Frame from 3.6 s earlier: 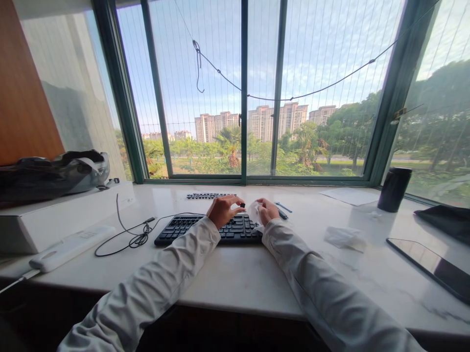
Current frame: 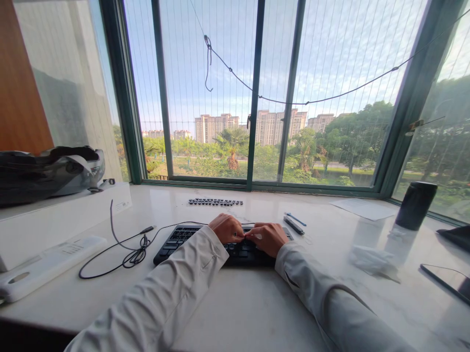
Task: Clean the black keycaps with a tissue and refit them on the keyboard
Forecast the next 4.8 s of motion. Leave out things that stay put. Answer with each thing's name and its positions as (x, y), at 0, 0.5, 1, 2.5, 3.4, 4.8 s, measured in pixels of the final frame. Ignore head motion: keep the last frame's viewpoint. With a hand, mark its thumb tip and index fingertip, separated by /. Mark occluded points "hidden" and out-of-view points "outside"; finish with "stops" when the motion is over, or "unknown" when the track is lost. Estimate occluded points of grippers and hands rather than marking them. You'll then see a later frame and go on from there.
right hand: (248, 236)/(245, 235) (248, 238)/(247, 239) (247, 237)/(245, 235) (248, 237)/(251, 244) (246, 235)/(248, 242) (247, 236)/(247, 237)

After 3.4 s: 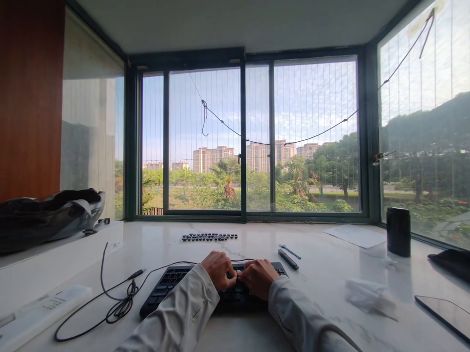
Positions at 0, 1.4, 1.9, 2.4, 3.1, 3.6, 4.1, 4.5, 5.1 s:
right hand: (238, 273)/(242, 281) (240, 275)/(240, 275) (240, 275)/(239, 274) (241, 276)/(241, 280) (242, 278)/(248, 283) (241, 276)/(241, 276) (239, 275)/(241, 271) (241, 274)/(240, 270) (240, 277)/(242, 278)

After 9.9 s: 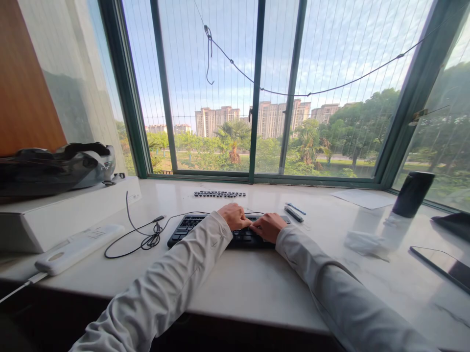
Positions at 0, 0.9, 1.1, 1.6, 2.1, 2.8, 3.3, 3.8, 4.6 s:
left hand: (249, 222)/(240, 228) (249, 223)/(244, 227) (249, 224)/(245, 227) (246, 226)/(250, 226) (248, 225)/(249, 227) (248, 225)/(248, 227) (251, 228)/(244, 228) (253, 229)/(248, 227) (250, 223)/(245, 224)
right hand: (251, 227)/(256, 232) (251, 224)/(251, 221) (251, 224)/(251, 222) (251, 225)/(251, 224) (250, 225)/(250, 224) (250, 225)/(249, 224) (252, 226)/(252, 228) (255, 228)/(255, 230) (253, 225)/(251, 224)

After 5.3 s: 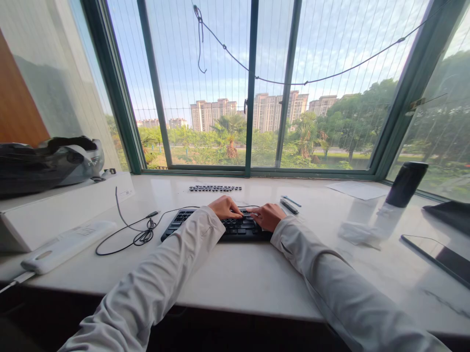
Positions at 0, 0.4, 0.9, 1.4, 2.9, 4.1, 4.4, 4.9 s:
right hand: (253, 215)/(248, 210) (252, 216)/(248, 213) (252, 219)/(247, 217) (247, 218)/(245, 216) (248, 218)/(245, 216) (246, 219)/(251, 223) stops

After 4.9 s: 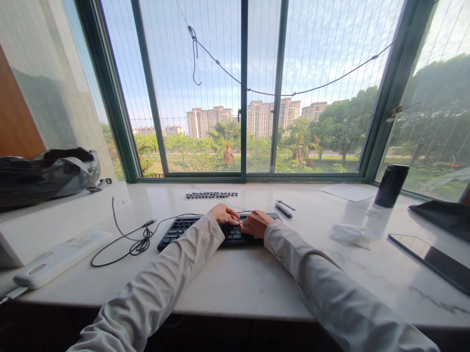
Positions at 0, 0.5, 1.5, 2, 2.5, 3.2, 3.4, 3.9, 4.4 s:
white tissue: hidden hidden (247, 222) (247, 211) (245, 209) (249, 205) (247, 203) (245, 200) (248, 214)
left hand: (240, 227)/(239, 218) (238, 225)/(241, 221) (232, 212)/(232, 206) (244, 199)/(245, 211) (245, 201)/(242, 206) (236, 199)/(237, 203) (233, 198)/(234, 201) (233, 197)/(234, 195) (238, 202)/(237, 203)
right hand: (241, 226)/(246, 229) (241, 227)/(246, 229) (240, 220)/(242, 222) (251, 203)/(253, 191) (251, 199)/(252, 197) (254, 203)/(257, 198) (257, 206)/(266, 194) (257, 196)/(253, 197) (256, 200)/(254, 204)

